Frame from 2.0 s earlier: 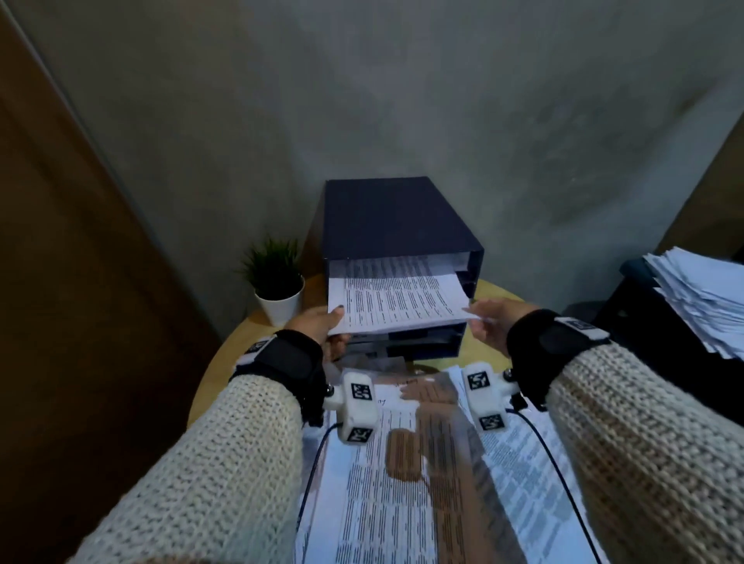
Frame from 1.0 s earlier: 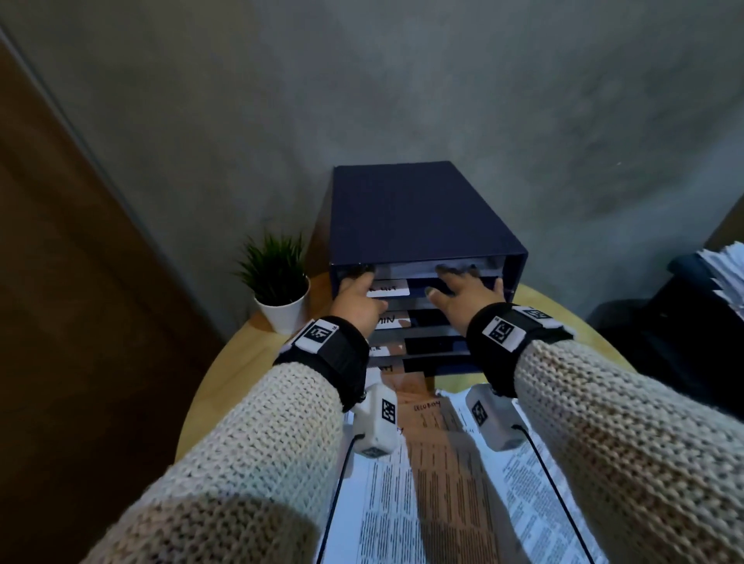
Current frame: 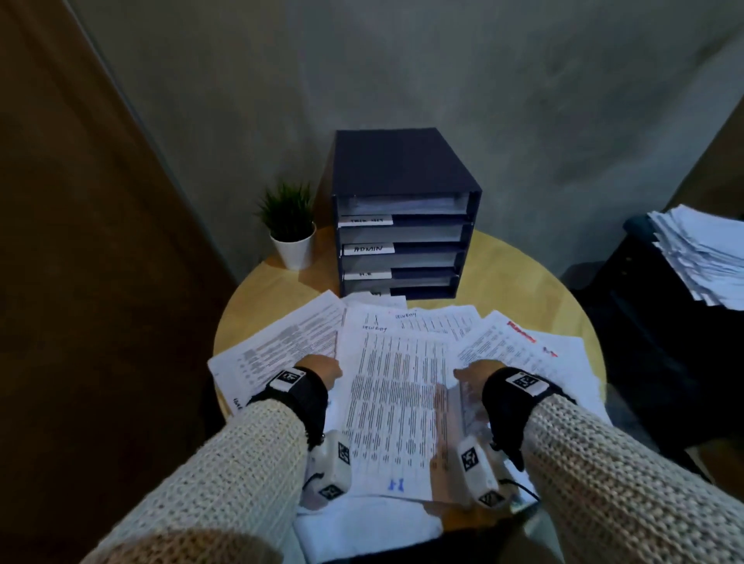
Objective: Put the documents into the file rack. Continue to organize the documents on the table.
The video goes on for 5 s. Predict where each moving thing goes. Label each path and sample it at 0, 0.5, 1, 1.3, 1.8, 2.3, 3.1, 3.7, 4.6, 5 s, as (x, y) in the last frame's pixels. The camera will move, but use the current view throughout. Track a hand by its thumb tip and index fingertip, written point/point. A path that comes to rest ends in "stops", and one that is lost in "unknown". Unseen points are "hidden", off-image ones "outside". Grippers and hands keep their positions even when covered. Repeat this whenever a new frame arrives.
bundle of printed security documents: (393, 409) (409, 424) (452, 413) (454, 417) (454, 414) (421, 417) (415, 389) (410, 369) (448, 423) (448, 427)
printed sheet headed Security: (430, 321) (430, 321) (430, 321) (430, 321) (417, 306) (350, 336) (303, 282) hidden hidden hidden
left hand: (336, 368)/(332, 363) (351, 394)/(349, 383) (370, 374)/(376, 364) (393, 357)/(398, 365) (379, 350)/(373, 351) (328, 367)/(323, 331) (227, 286)/(231, 273) (328, 343)/(339, 330) (339, 382)/(324, 365) (341, 378)/(334, 360)
right hand: (452, 373)/(461, 376) (471, 390)/(488, 395) (525, 386)/(538, 381) (519, 387)/(529, 384) (516, 382)/(522, 383) (480, 383)/(485, 382) (473, 367)/(481, 362) (470, 362)/(481, 355) (501, 401)/(515, 399) (500, 402)/(510, 399)

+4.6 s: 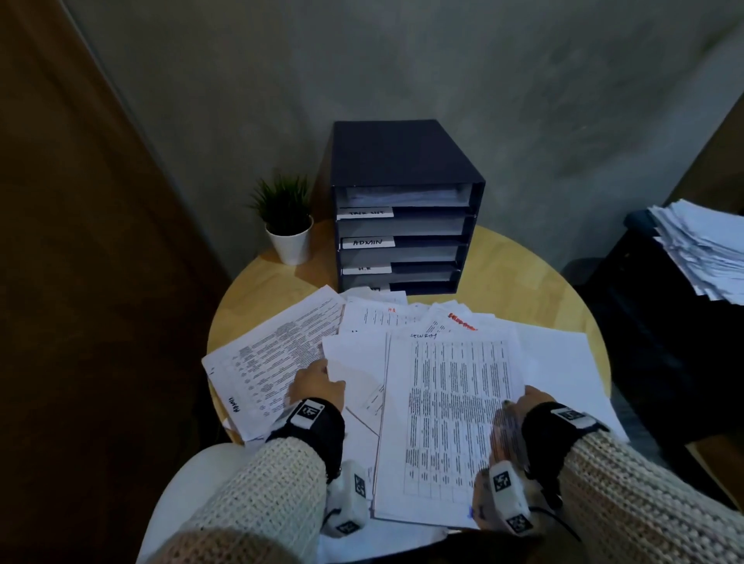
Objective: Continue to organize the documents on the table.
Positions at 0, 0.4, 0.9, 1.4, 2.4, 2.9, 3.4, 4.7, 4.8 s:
bundle of printed security documents: (448, 421) (449, 424) (449, 422) (456, 415) (441, 389) (446, 412) (451, 411) (450, 408) (449, 404)
printed sheet with blank back: (360, 378) (361, 371) (365, 366) (358, 363) (342, 365) (359, 380) (368, 363) (391, 343) (384, 343)
left hand: (338, 380)/(323, 363) (340, 375)/(332, 357) (367, 384)/(362, 369) (378, 395)/(373, 388) (378, 362)/(371, 363) (354, 390)/(328, 373) (338, 355)/(331, 347) (344, 384)/(334, 372) (326, 377)/(316, 361)
right hand: (505, 399)/(518, 396) (504, 400)/(514, 396) (508, 397)/(522, 395) (515, 395)/(528, 392) (495, 371)/(517, 372) (507, 395)/(515, 392) (515, 394)/(525, 391) (502, 393)/(515, 381) (500, 393)/(511, 381)

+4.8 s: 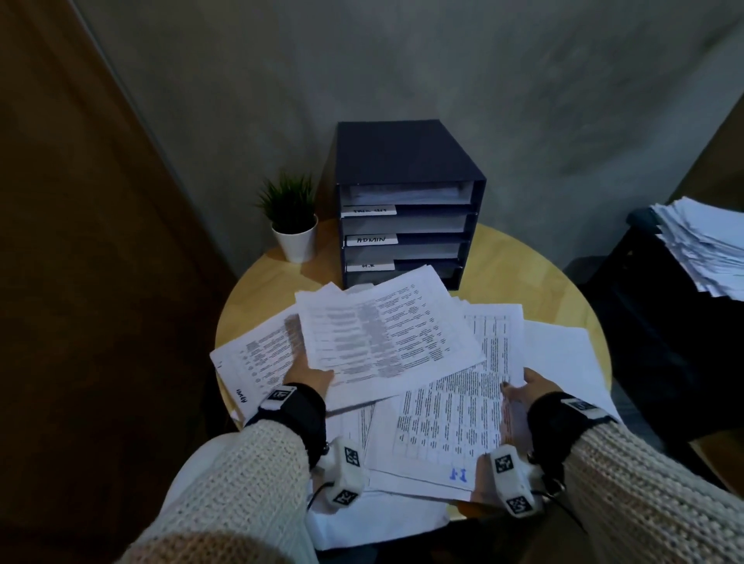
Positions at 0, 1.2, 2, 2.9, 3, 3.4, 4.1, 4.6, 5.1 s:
printed sheet with blank back: (387, 337) (389, 360) (389, 352) hidden hidden hidden hidden hidden hidden
printed sheet with red crossed-out heading: hidden hidden hidden hidden hidden hidden hidden (375, 337) (361, 344)
left hand: (331, 370)/(321, 355) (369, 380)/(363, 357) (382, 353)/(379, 349) (377, 378)/(379, 342) (374, 379)/(375, 345) (393, 379)/(407, 350) (373, 383)/(353, 342) (385, 381)/(395, 363) (364, 371)/(370, 372)
right hand: (502, 386)/(512, 375) (509, 381)/(534, 379) (503, 388)/(529, 379) (504, 389)/(528, 380) (505, 389)/(528, 380) (504, 393)/(528, 384) (502, 394)/(523, 388) (510, 388)/(533, 382) (503, 396)/(522, 384)

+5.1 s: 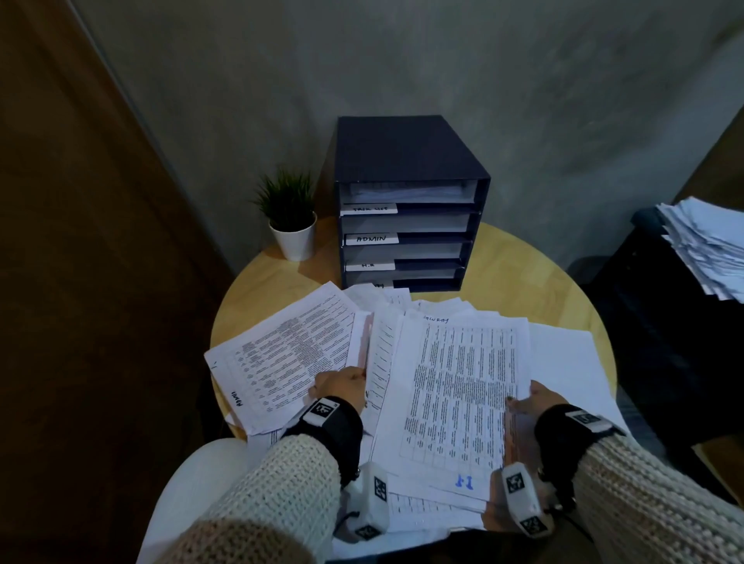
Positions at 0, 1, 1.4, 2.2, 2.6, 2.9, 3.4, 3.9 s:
bundle of printed security documents: (456, 395) (456, 383) (481, 361) (410, 381) (433, 410) (433, 410) (435, 410) (463, 392)
printed sheet with red crossed-out heading: (360, 347) (323, 287) (371, 298) (410, 380) (433, 412) (430, 414) (432, 415) (462, 396)
printed sheets marked Admin: (281, 355) (281, 355) (281, 355) (281, 355) (285, 346) (287, 339) (292, 328) (296, 217)
left hand: (362, 375)/(369, 375) (243, 271)/(276, 249) (269, 276)/(290, 249) (338, 358)/(340, 351) unknown
right hand: (505, 401)/(525, 388) (508, 386)/(526, 372) (500, 364)/(505, 346) (461, 376)/(469, 359) (497, 390)/(517, 384) (485, 417)/(499, 403) (495, 400)/(507, 392) (534, 388)/(534, 379)

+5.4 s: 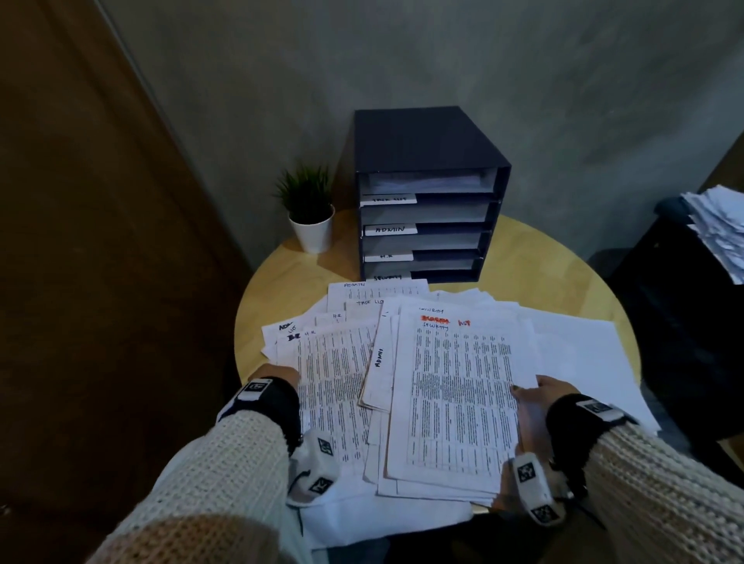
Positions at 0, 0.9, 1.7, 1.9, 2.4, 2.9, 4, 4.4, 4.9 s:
bundle of printed security documents: (457, 393) (478, 363) (464, 383) (460, 384) (460, 387) (458, 386) (470, 357) (462, 378) (465, 383)
printed sheet with red crossed-out heading: (456, 395) (478, 367) (464, 383) (460, 384) (460, 387) (458, 386) (470, 357) (462, 378) (465, 383)
printed sheet with black scribble and HR heading: (335, 395) (294, 256) (389, 343) (384, 347) (380, 360) (380, 360) hidden hidden hidden
printed sheet headed Task List: (363, 309) (363, 309) (363, 309) (363, 309) (360, 312) (361, 314) (357, 327) (378, 341) hidden
left hand: (292, 375)/(284, 380) (220, 249)/(221, 237) (380, 359)/(369, 342) (370, 353)/(364, 351) (352, 362)/(351, 366) (346, 353)/(342, 349) (317, 336)/(315, 317) (370, 366)/(364, 355) (408, 346)/(411, 330)
right hand: (509, 389)/(529, 385) (535, 371)/(544, 362) (521, 374)/(529, 374) (515, 373)/(532, 374) (513, 384)/(525, 380) (516, 384)/(527, 380) (525, 368)/(528, 360) (521, 374)/(527, 370) (513, 376)/(541, 376)

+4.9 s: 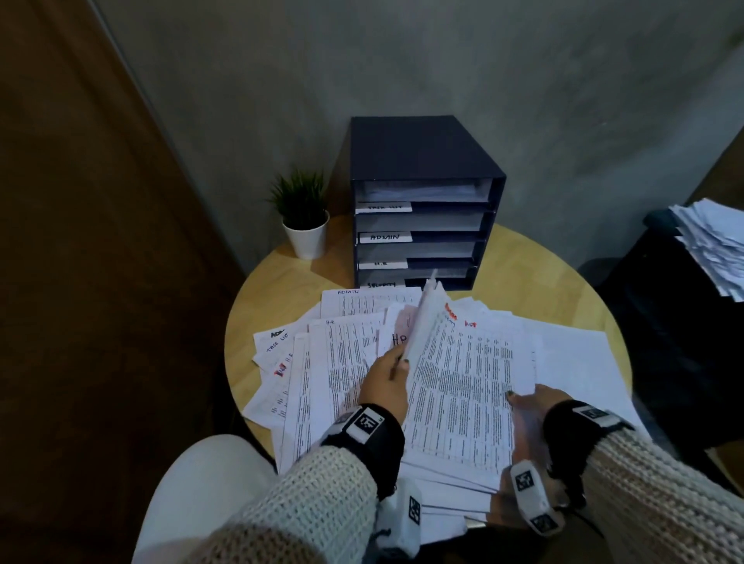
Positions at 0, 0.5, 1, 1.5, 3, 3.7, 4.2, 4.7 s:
blank white sheet: hidden hidden (389, 355) (389, 355) (392, 337) (380, 318) (362, 320) (328, 350)
left hand: (403, 357)/(405, 339) (418, 371)/(425, 360) (418, 371)/(427, 357) (435, 376)/(437, 356) (404, 370)/(415, 386) (367, 348)/(384, 326) (341, 326)/(361, 312) (339, 368)/(304, 343)
right hand: (507, 386)/(534, 386) (505, 393)/(523, 394) (505, 395)/(525, 395) (506, 395)/(525, 394) (504, 397)/(520, 395) (508, 389)/(532, 386) (513, 389)/(544, 382) (512, 390)/(544, 383)

